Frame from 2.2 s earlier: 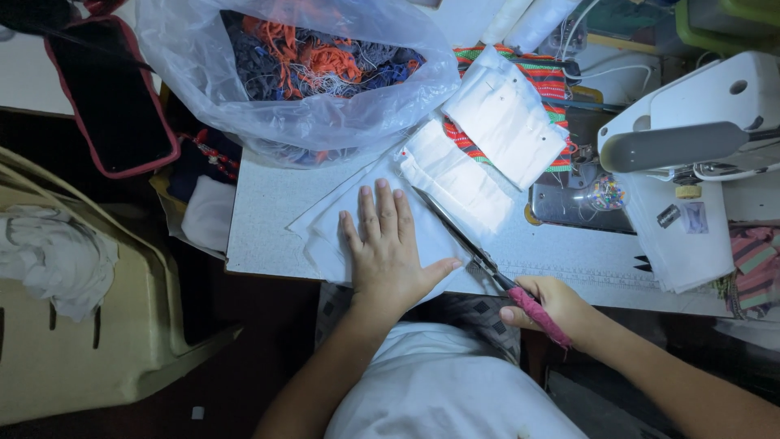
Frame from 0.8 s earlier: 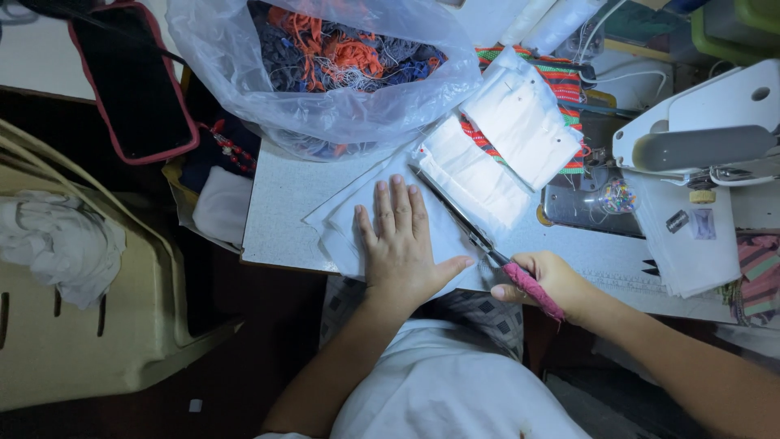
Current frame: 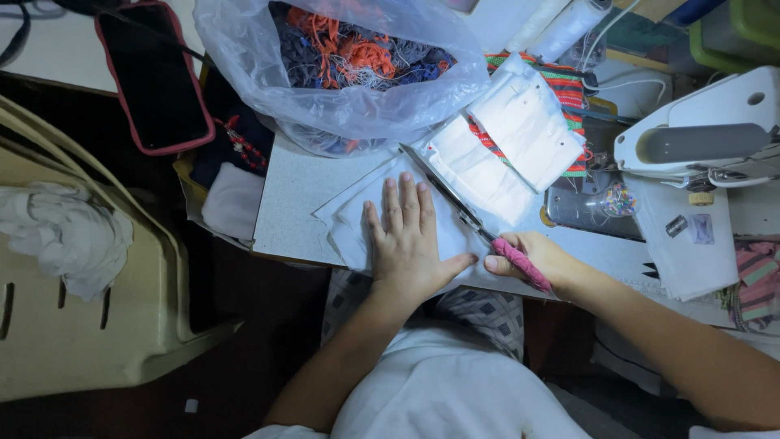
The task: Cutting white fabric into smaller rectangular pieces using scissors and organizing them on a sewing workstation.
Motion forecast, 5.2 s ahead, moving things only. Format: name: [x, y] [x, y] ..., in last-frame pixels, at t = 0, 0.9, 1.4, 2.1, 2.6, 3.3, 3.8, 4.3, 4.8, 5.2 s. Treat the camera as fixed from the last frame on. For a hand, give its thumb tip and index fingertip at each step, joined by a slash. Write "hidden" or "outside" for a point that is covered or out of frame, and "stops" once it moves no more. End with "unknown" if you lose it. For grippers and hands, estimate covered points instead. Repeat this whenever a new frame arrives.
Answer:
large scissors with pink-wrapped handle: [474, 224] [465, 209] [462, 203] [552, 292] [707, 252] [692, 236] stops
white fabric rectangle with a red pin: [478, 177] [478, 177] [478, 177] [478, 177] [478, 177] [478, 177] [494, 181] [548, 231] stops
larger folded white fabric: [385, 222] [386, 221] [387, 219] [401, 225] [443, 229] [422, 235] [410, 228] [442, 229] [461, 238] [466, 240]
left hand: [475, 262]/[423, 185] [480, 258]/[424, 186] [487, 254]/[426, 183] [476, 253]/[425, 187] [441, 232]/[425, 197] [391, 205]/[376, 181] [389, 187]/[378, 174] [427, 176]/[429, 165] [459, 202]/[470, 191] [470, 213]/[471, 206]
right hand: [483, 261]/[507, 270] [475, 252]/[496, 257] [469, 244]/[492, 249] [563, 354]/[593, 343] [664, 281]/[701, 297] [587, 266]/[587, 247] [541, 216]/[529, 215] [591, 267]/[575, 255] [666, 255]/[667, 244] [657, 272]/[676, 268]

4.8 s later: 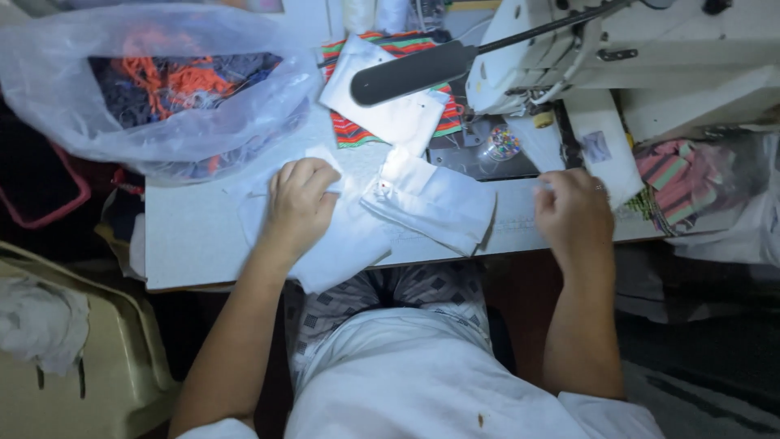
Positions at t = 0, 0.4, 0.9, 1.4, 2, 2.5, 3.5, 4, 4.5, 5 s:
large scissors with pink-wrapped handle: [573, 156] [574, 164] [577, 194] [423, 301] [396, 272] [574, 215] [589, 167] stops
white fabric rectangle with a red pin: [433, 201] [433, 201] [433, 201] [433, 201] [433, 201] [433, 201] [436, 185] [425, 152] [380, 80] [381, 100]
larger folded white fabric: [331, 229] [328, 230] [317, 240] [317, 249] [312, 241] [326, 225] [316, 222] [316, 222] [316, 222] [326, 223]
left hand: [331, 195]/[337, 183] [341, 203]/[340, 196] [332, 201]/[336, 204] [332, 203]/[334, 199] [332, 200]/[333, 204] [313, 169]/[323, 148] [400, 167]/[392, 161] [375, 140]/[373, 112] [341, 127]/[336, 117] [310, 173]/[291, 164]
right hand: [547, 189]/[546, 177] [557, 207]/[578, 197] [556, 237]/[580, 234] [437, 348]/[448, 343] [406, 309]/[425, 311] [540, 265]/[577, 277] [475, 210]/[488, 206] [474, 183]/[481, 159] [455, 196]/[468, 173] [465, 231]/[491, 204]

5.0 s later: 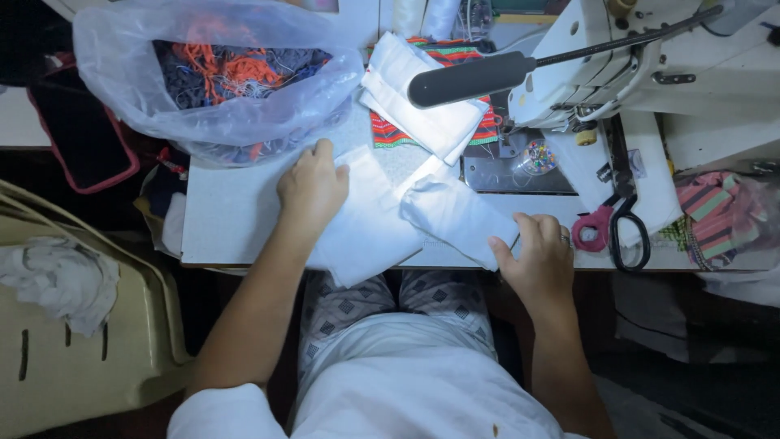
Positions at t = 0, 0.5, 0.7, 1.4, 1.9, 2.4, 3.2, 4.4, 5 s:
small white fabric rectangle: [457, 217] [442, 222] [435, 215] [472, 221] [471, 221] [367, 215] [381, 206] [383, 196] [392, 202]
larger folded white fabric: [356, 219] [333, 211] stops
left hand: [344, 170]/[327, 159] [412, 204]/[403, 199] [400, 198]/[401, 197] [429, 199]/[424, 183] [420, 197]/[430, 179] [331, 167]/[340, 162] [335, 177]/[335, 175] [338, 171]/[336, 165] [347, 207]/[382, 163]
right hand: [491, 242]/[519, 218] [431, 184]/[430, 166] [432, 169]/[436, 169] [493, 246]/[525, 228] [510, 242]/[529, 236] [407, 247]/[415, 221] [433, 223]/[427, 215] [423, 238]/[424, 213] [413, 239]/[423, 202]

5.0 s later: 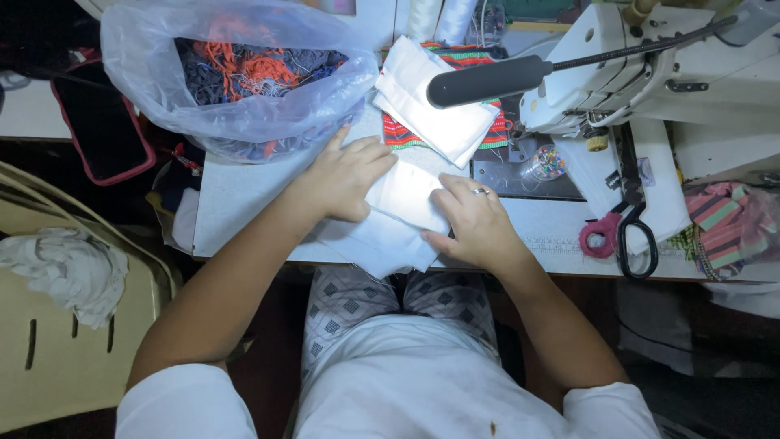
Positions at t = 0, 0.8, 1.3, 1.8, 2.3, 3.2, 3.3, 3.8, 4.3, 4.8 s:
small white fabric rectangle: [406, 195] [385, 179] [386, 182] [392, 184] [387, 180] [378, 188] [376, 188] [383, 188] [396, 188] [389, 185]
larger folded white fabric: [375, 238] [375, 238] [357, 231] [357, 231] [369, 234] stops
left hand: [359, 202]/[395, 159] [333, 203]/[315, 192] [316, 195]/[314, 199] [328, 175]/[324, 161] [346, 213]/[309, 176] [334, 200]/[313, 182] [335, 201]/[315, 183] [357, 216]/[315, 174] [332, 182]/[302, 171] [384, 235]/[366, 200]
right hand: [423, 234]/[434, 199] [407, 217]/[410, 181] [357, 202]/[343, 168] [356, 202]/[344, 168] [378, 155]/[375, 118] [376, 163]/[364, 162] [374, 163]/[371, 164] [375, 158]/[373, 140] [389, 156]/[372, 108] [441, 205]/[420, 201]

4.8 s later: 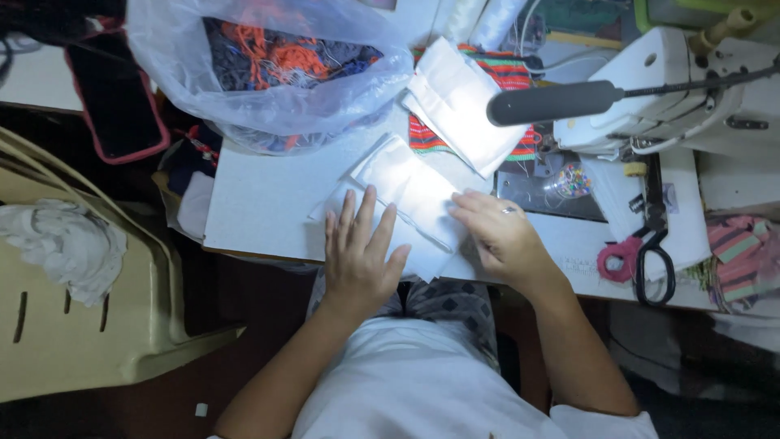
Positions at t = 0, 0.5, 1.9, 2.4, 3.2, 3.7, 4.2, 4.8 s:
large scissors with pink-wrapped handle: [656, 226] [656, 226] [666, 236] [562, 355] [513, 299] [510, 297] [513, 302] [499, 292]
larger folded white fabric: [384, 234] [384, 234] [370, 226] stops
left hand: [408, 245]/[394, 208] [396, 195]/[385, 158] [437, 271]/[432, 260] [429, 263]/[431, 263] [424, 256]/[432, 259] [427, 255]/[431, 259] [426, 255]/[431, 260] [432, 254]/[428, 263]
right hand: [469, 220]/[448, 214] [462, 270]/[480, 239] [662, 266]/[678, 275] [573, 403]/[602, 398] [541, 353]/[565, 336] [532, 350]/[566, 337] [529, 357]/[565, 344] [520, 340]/[546, 333]

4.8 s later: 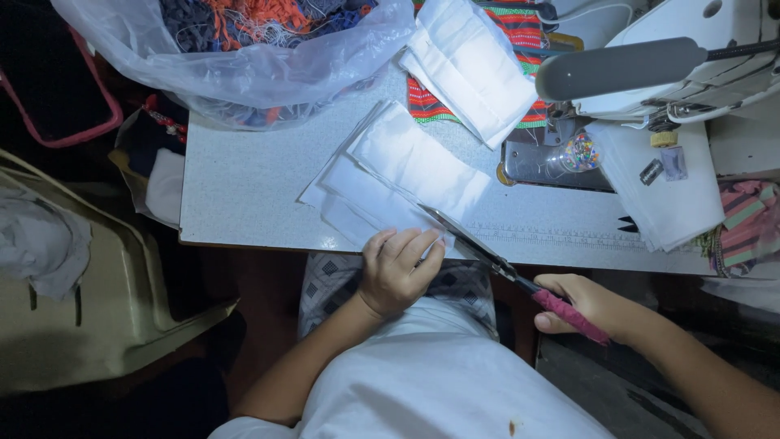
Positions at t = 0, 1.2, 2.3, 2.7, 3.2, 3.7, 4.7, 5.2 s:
large scissors with pink-wrapped handle: [507, 271] [495, 263] [483, 251] stops
larger folded white fabric: [366, 205] [363, 209] [371, 221] stops
left hand: [442, 240]/[438, 250] [437, 245]/[438, 249] [355, 150]/[352, 129] [355, 134]/[356, 116] [347, 144]/[354, 150] [350, 140]/[378, 116] [386, 120]/[396, 86] [352, 183]/[388, 122]
right hand: [532, 322]/[556, 310] [513, 317]/[541, 306] [507, 304]/[541, 290] [501, 305]/[540, 286] [511, 303]/[548, 281] [507, 304]/[546, 280] [506, 305]/[539, 292] [510, 301]/[538, 291]

